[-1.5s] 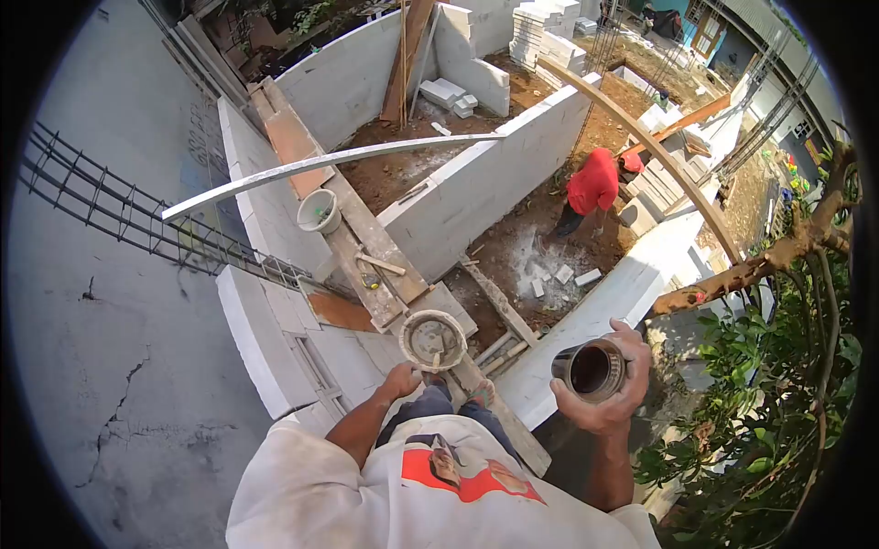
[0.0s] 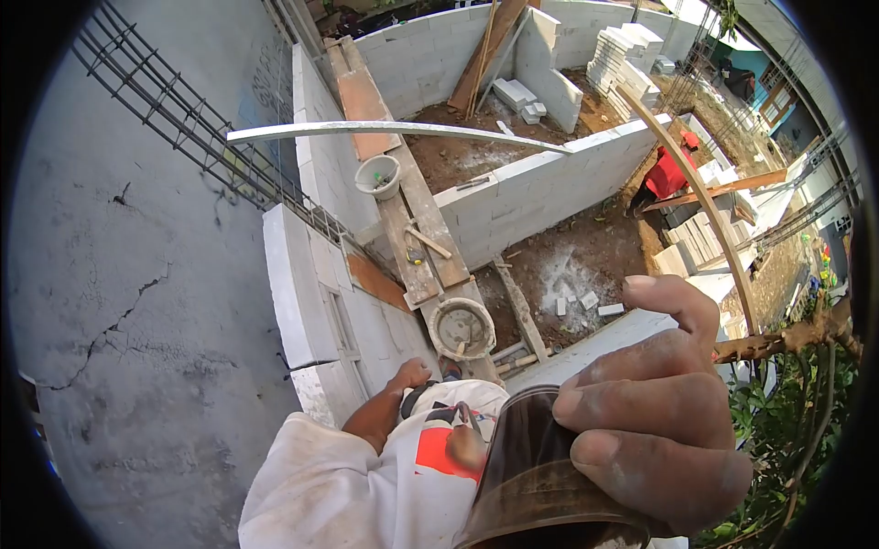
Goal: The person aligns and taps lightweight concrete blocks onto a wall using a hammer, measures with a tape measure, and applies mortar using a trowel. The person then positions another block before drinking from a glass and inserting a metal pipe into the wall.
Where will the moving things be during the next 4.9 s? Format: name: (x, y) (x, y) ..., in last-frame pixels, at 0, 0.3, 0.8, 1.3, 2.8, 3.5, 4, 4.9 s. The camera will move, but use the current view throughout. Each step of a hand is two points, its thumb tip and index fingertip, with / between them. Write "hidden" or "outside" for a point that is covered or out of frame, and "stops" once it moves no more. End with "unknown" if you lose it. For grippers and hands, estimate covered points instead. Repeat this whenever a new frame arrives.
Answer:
drinking glass with dark coffee: (543, 480) (525, 479) (526, 470) (549, 456) (449, 449) (433, 450) (438, 455) (642, 372)
right hand: (546, 445)/(587, 439) (553, 455)/(590, 457) outside (540, 406)/(596, 394) (467, 454)/(461, 402) (470, 486)/(524, 499) (503, 479)/(626, 444) (623, 360)/(663, 342)

